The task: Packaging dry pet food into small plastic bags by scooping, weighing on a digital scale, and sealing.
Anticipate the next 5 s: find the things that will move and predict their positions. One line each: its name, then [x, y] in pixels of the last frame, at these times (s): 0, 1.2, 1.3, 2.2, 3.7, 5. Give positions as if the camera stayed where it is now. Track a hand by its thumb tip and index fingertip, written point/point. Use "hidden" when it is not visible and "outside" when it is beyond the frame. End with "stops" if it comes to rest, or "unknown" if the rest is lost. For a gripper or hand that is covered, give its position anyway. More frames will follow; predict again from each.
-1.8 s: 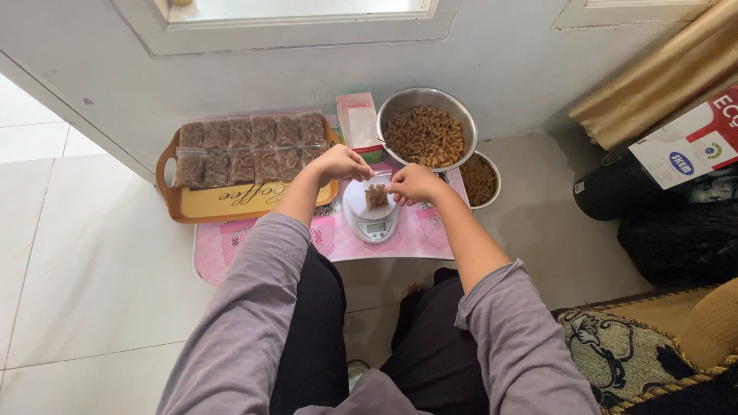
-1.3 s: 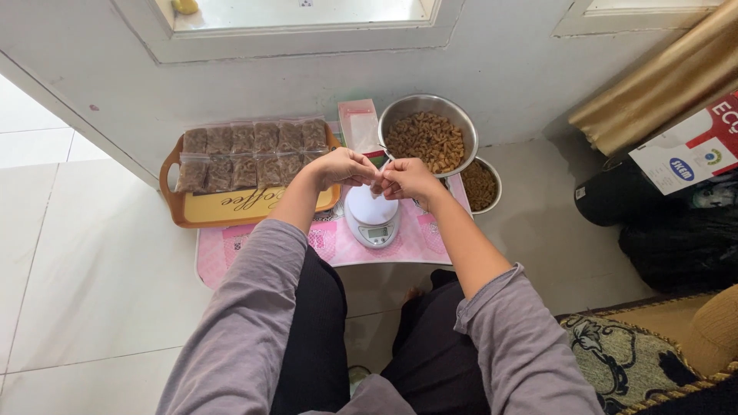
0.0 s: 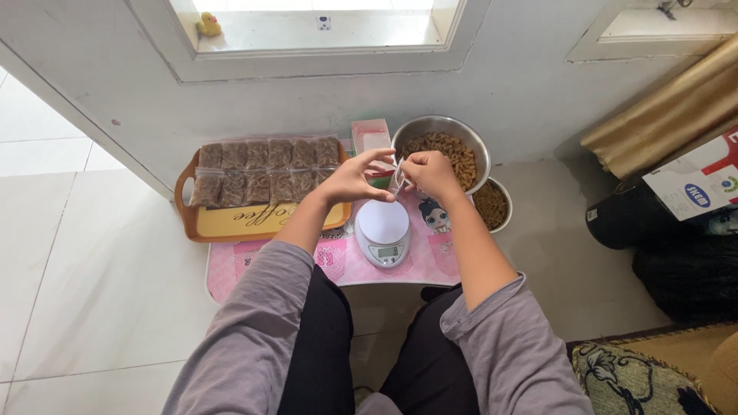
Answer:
small zip bag filled with pet food: [397, 179] [374, 165] [377, 164] [378, 168] [387, 210] [382, 217]
metal spoon: hidden [446, 152] [445, 150] [435, 144] [435, 164] hidden
left hand: [393, 204]/[394, 151] [388, 174]/[380, 152] [390, 174]/[382, 153] [388, 178]/[382, 158] [392, 204]/[392, 194] [379, 204]/[368, 183]
right hand: [403, 170]/[404, 180] [474, 127]/[464, 134] [472, 128]/[464, 135] [471, 143]/[460, 142] [430, 164]/[428, 168] [430, 172]/[426, 174]

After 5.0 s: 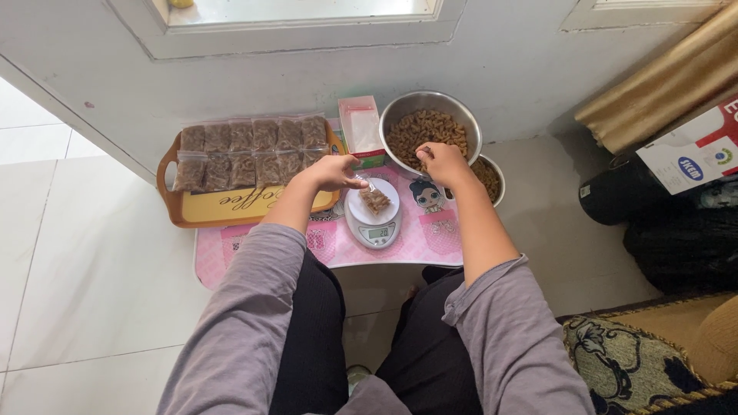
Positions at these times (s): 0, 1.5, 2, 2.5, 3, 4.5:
small zip bag filled with pet food: [374, 198] [376, 149] [382, 150] [380, 152] stops
left hand: [369, 185]/[358, 164] [377, 126]/[371, 107] [381, 137]/[379, 136] [387, 141]/[385, 141] [386, 146]/[384, 145] [388, 150]/[386, 146]
right hand: [421, 150]/[417, 153] [376, 141]/[379, 139] [379, 137]/[383, 135] [381, 133]/[382, 132] [376, 133]/[378, 135] [377, 128]/[378, 127]

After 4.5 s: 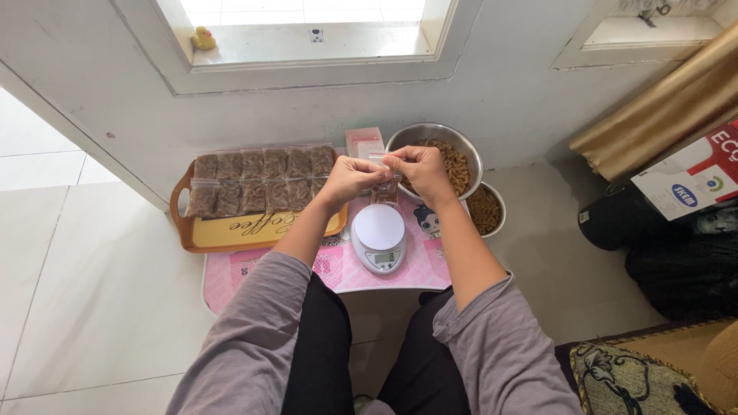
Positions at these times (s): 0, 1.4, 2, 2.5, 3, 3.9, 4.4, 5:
small zip bag filled with pet food: [385, 182] [386, 193] [387, 189] [379, 221] [381, 222] [368, 177] [369, 137] [351, 134]
left hand: [394, 177]/[392, 174] [394, 185]/[390, 184] [386, 177]/[385, 170] [377, 207]/[376, 198] [361, 199]/[360, 191] [371, 194]/[365, 184] [365, 154]/[368, 155] [350, 140]/[352, 151]
right hand: [383, 157]/[385, 156] [376, 164]/[379, 161] [399, 173]/[398, 174] [392, 210]/[390, 209] [407, 221]/[411, 218] [372, 187]/[380, 180] [366, 152]/[370, 155] [349, 143]/[352, 146]

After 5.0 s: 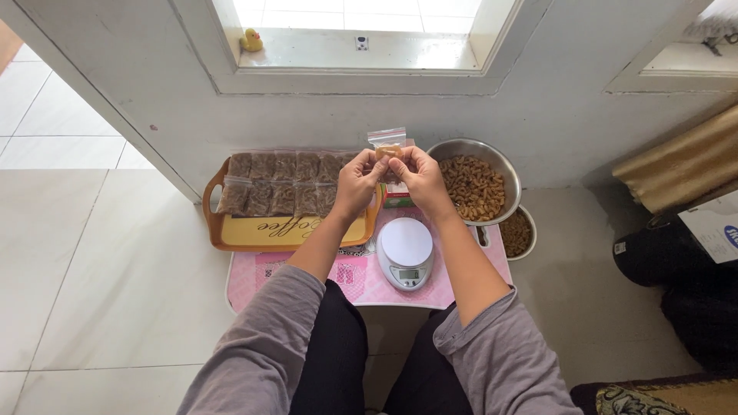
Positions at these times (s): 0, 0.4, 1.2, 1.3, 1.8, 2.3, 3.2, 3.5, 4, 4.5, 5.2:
small zip bag filled with pet food: [387, 149] [389, 143] [384, 143] [384, 143] [374, 144] [360, 154] [258, 191] [254, 188] [261, 197] hidden hidden
left hand: [387, 156]/[387, 166] [378, 145]/[384, 153] [384, 159]/[376, 149] [382, 156]/[378, 148] [376, 151]/[372, 147] [357, 162]/[355, 158] [259, 196]/[247, 191] [251, 195]/[237, 180] [277, 194]/[263, 185] [366, 170]/[364, 163] [404, 168]/[398, 166]
right hand: [385, 158]/[388, 161] [385, 151]/[389, 158] [382, 160]/[384, 157] [381, 158]/[382, 156] [376, 161]/[377, 159] [366, 161]/[366, 162] [319, 183]/[319, 176] [331, 179]/[330, 171] [343, 179]/[341, 171] [439, 152]/[436, 146] [500, 172]/[495, 164]

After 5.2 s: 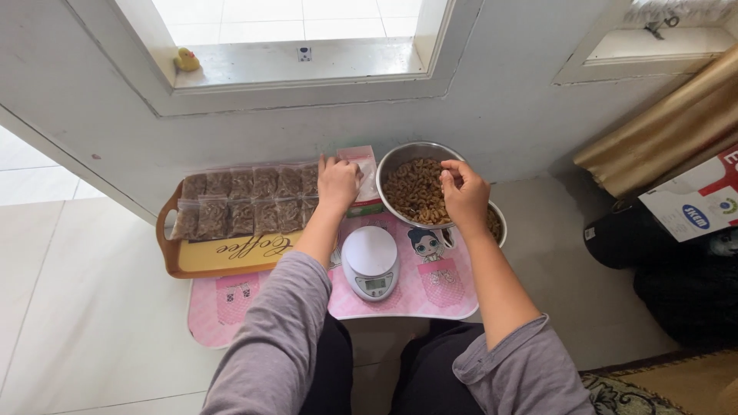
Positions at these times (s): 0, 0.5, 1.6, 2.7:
small empty clear zip bag: [360, 175] [396, 167] [393, 179] [390, 188]
left hand: [362, 175]/[356, 174] [399, 164]/[394, 170] [385, 180]/[382, 185] [399, 198]/[405, 171]
right hand: [447, 172]/[443, 165] [410, 173]/[406, 171] [403, 174]/[401, 177] [398, 184]/[397, 185]

